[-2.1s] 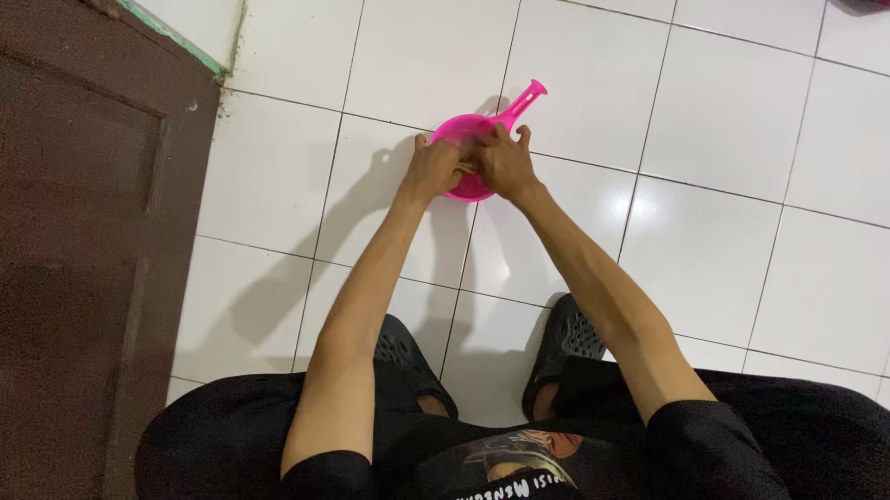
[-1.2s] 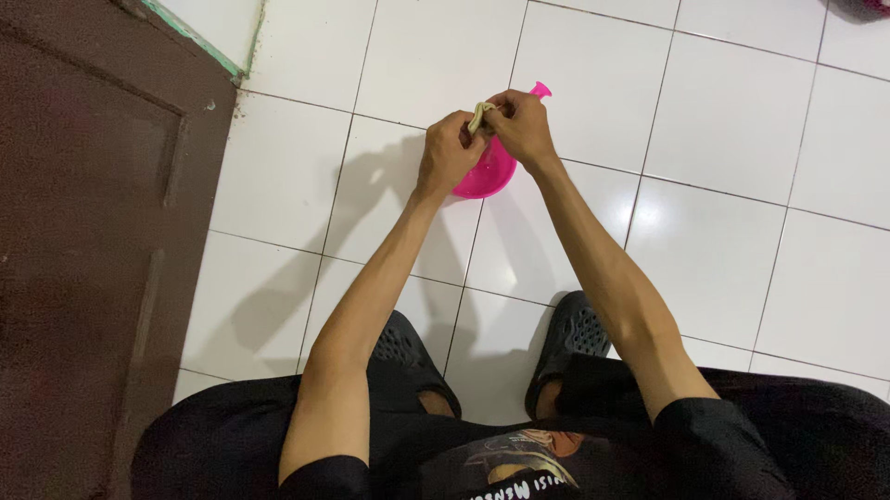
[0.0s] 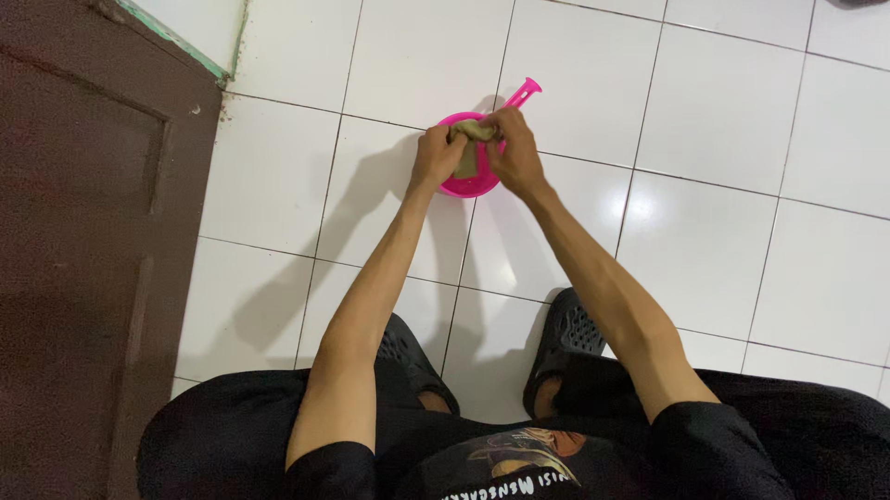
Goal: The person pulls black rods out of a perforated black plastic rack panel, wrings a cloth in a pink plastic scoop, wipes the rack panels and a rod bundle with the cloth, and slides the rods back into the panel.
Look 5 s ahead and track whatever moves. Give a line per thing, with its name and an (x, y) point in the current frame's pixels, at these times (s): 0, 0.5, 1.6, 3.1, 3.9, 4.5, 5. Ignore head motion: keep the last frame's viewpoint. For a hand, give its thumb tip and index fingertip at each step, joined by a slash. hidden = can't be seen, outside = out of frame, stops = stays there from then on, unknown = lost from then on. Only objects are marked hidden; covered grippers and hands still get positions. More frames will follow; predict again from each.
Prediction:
pale yellow cloth: (470, 142) (471, 148) (471, 159) stops
left hand: (462, 131)/(457, 143) (476, 152)/(468, 124) (457, 152)/(465, 139) (463, 156)/(471, 140) (464, 150)/(466, 152) (467, 165)/(466, 166) (468, 160)/(475, 142)
right hand: (490, 135)/(485, 122) (478, 155)/(484, 123) (462, 171)/(469, 146) (465, 166)/(475, 143) (471, 156)/(479, 148) (471, 154)/(474, 149) (472, 173)/(476, 147)

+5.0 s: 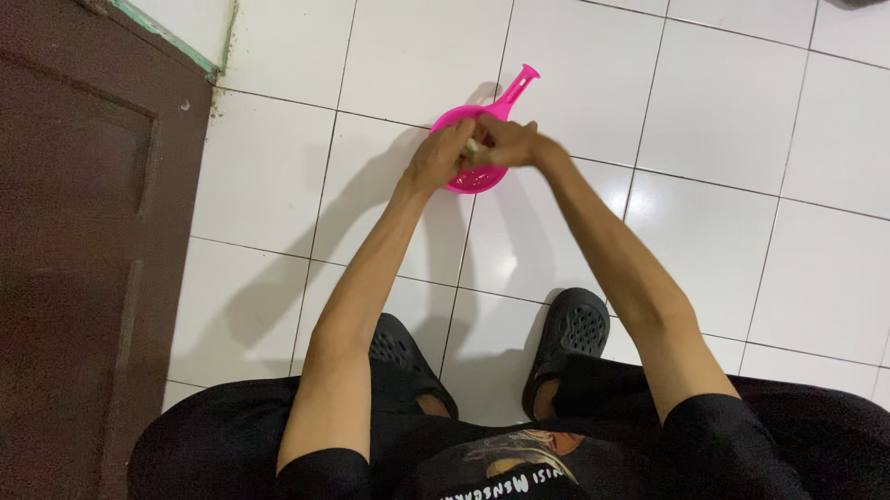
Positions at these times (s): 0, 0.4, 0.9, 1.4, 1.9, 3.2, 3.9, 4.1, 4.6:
pale yellow cloth: (471, 147) (482, 130) (475, 149) (475, 156) (474, 154) (472, 144) (472, 111) (471, 93) (539, 8)
left hand: (465, 152)/(473, 135) (470, 122)/(474, 107) (473, 147)/(468, 147) (469, 161)/(467, 162) (466, 160)/(473, 153) (464, 150)/(462, 146) (471, 121)/(472, 95) (478, 103)/(475, 78) (464, 43)/(473, 18)
right hand: (469, 167)/(474, 140) (471, 154)/(474, 136) (477, 141)/(484, 145) (473, 144)/(480, 148) (478, 171)/(475, 146) (471, 138)/(469, 129) (457, 127)/(463, 115) (458, 116)/(482, 65) outside

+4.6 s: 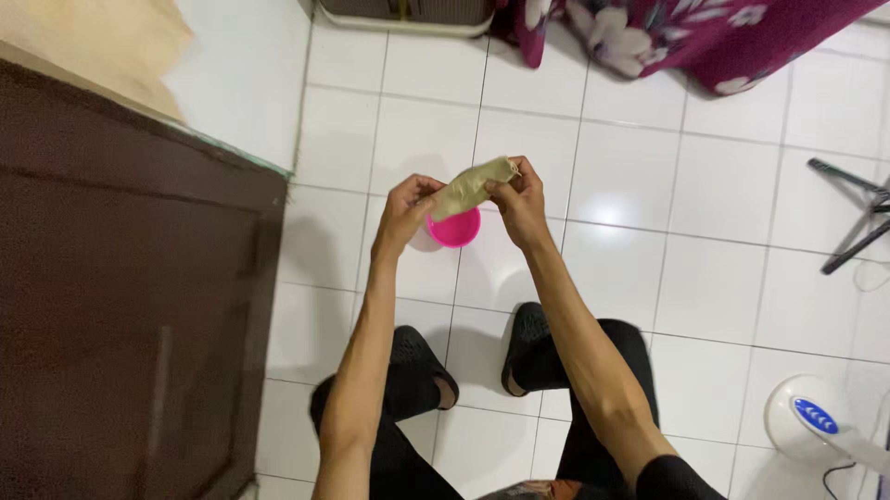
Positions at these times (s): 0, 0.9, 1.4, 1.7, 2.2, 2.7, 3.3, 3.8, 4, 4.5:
pale yellow cloth: (471, 187) (534, 323) hidden hidden hidden hidden hidden hidden hidden hidden
left hand: (440, 200)/(443, 187) (462, 198)/(495, 129) unknown
right hand: (489, 186)/(495, 171) (501, 215)/(624, 132) unknown

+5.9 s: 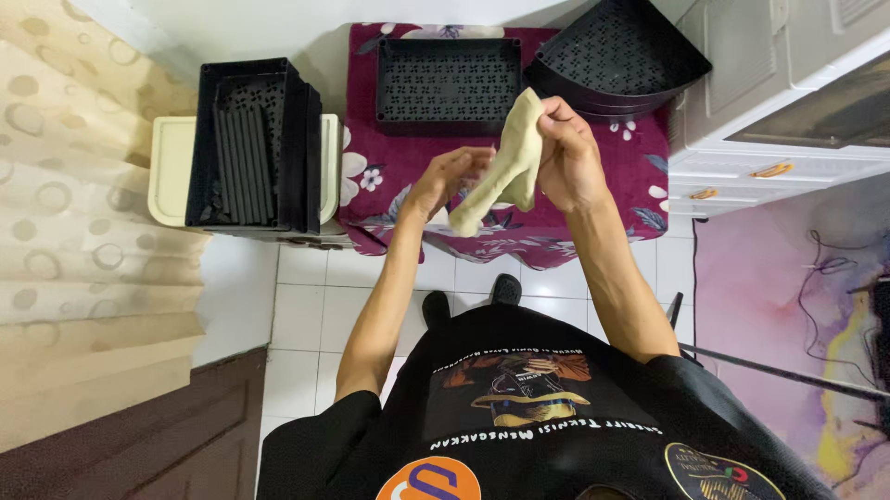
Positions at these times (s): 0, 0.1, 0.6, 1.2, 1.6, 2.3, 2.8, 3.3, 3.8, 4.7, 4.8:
pale yellow cloth: (506, 164) (507, 167) (501, 166) (491, 154) (493, 153) (503, 172) (514, 173) (519, 179) (505, 180) stops
left hand: (471, 159)/(489, 153) (476, 164)/(484, 168) (449, 158)/(447, 146) (486, 162)/(485, 148) (497, 169)/(497, 154) (470, 158)/(465, 131) (514, 165)/(515, 161) (489, 187)/(478, 183) (475, 158)/(475, 170) (468, 168)/(486, 161) (470, 174)/(487, 171)
right hand: (546, 118)/(536, 115) (556, 117)/(544, 116) (553, 142)/(549, 140) (496, 160)/(501, 150) (505, 167)/(509, 155) (525, 160)/(524, 151) (562, 160)/(562, 137) (561, 140)/(555, 147) (545, 155)/(543, 152) (515, 192)/(504, 190) (517, 200)/(512, 190)

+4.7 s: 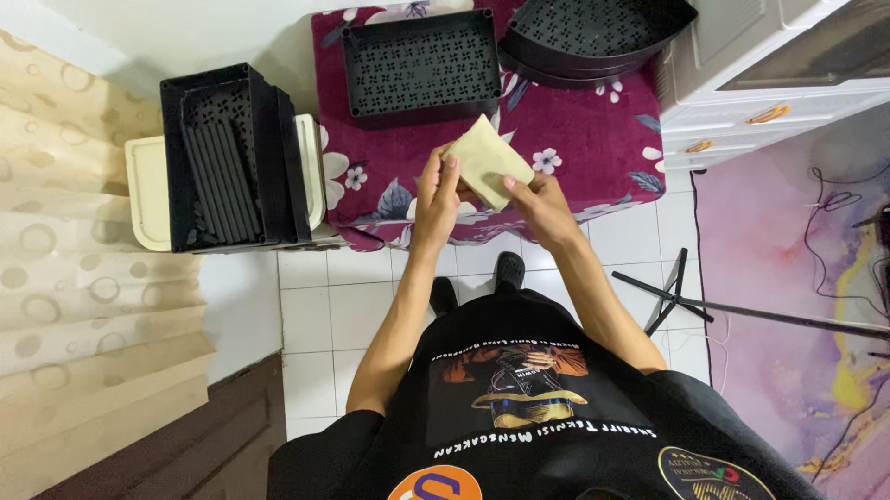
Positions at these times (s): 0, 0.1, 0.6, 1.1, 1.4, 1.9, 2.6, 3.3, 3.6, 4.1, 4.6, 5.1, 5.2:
pale yellow cloth: (488, 162) (492, 166) (515, 173) (541, 147) (536, 145) (534, 148) (537, 138) (537, 138) (538, 138) (547, 137) (547, 75) (434, 98) (453, 95)
rectangular black perforated rack panel: (421, 65) (421, 65) (421, 65) (421, 65) (421, 65) (421, 65) (419, 102) (450, 133) (455, 135) (459, 139) (490, 150) (470, 150) (460, 151)
left hand: (450, 160)/(468, 149) (454, 164)/(471, 158) (498, 158)/(482, 136) (528, 150)/(533, 129) (528, 155)/(528, 135) (464, 129)/(457, 102) (394, 149)/(410, 142) (427, 162)/(399, 135) (426, 162)/(407, 135) (429, 166)/(409, 143) (449, 188)/(423, 154) (425, 197)/(402, 160) (417, 196)/(393, 160)
right hand: (503, 177)/(492, 175) (506, 185)/(501, 174) (537, 175)/(550, 143) (553, 155)/(546, 139) (549, 152)/(544, 145) (533, 160)/(531, 141) (493, 121)/(494, 106) (502, 168)/(509, 155) (530, 156)/(530, 142) (555, 140)/(556, 135) (545, 99)/(563, 96) (466, 134)/(428, 93) (479, 127)/(449, 84)

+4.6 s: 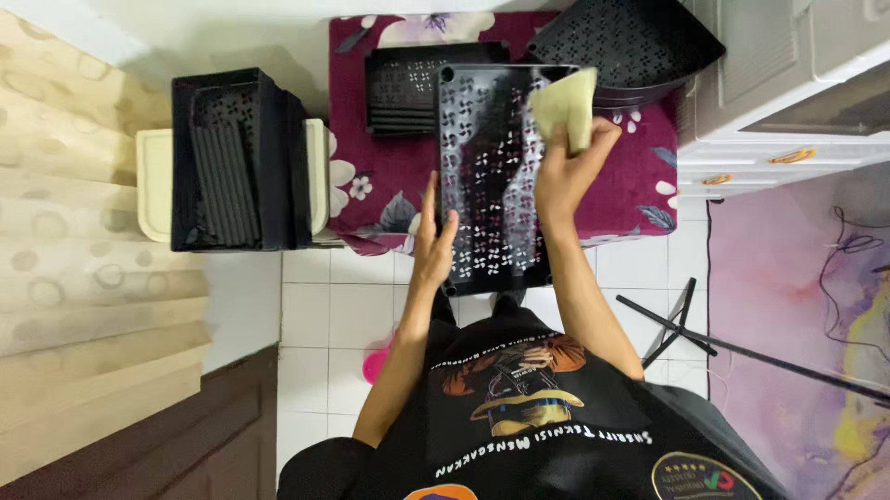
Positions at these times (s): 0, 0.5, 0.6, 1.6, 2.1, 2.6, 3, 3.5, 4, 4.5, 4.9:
pale yellow cloth: (565, 110) (446, 126) (465, 124) (509, 109) (490, 95) (454, 162) (494, 82) (486, 132) (487, 136) (441, 133) (463, 109)
rectangular black perforated rack panel: (501, 175) (479, 177) (468, 177) (470, 184) (474, 180) (445, 158) (468, 164) (446, 157) (455, 140) (466, 137) (504, 166)
left hand: (455, 210)/(433, 173) (430, 220)/(410, 180) (421, 219)/(400, 179) (424, 227)/(404, 187) (427, 221)/(407, 179) (407, 202)/(384, 164) (423, 216)/(401, 174) (406, 205)/(384, 166) (408, 193)/(386, 151) (412, 196)/(393, 150) (445, 208)/(430, 161)
right hand: (561, 128)/(580, 127) (477, 158)/(441, 116) (491, 152)/(464, 108) (510, 145)/(505, 88) (514, 132)/(487, 75) (477, 193)/(453, 151) (505, 121)/(486, 60) (507, 153)/(508, 112) (496, 173)/(483, 118) (461, 162)/(434, 124) (471, 153)/(451, 99)

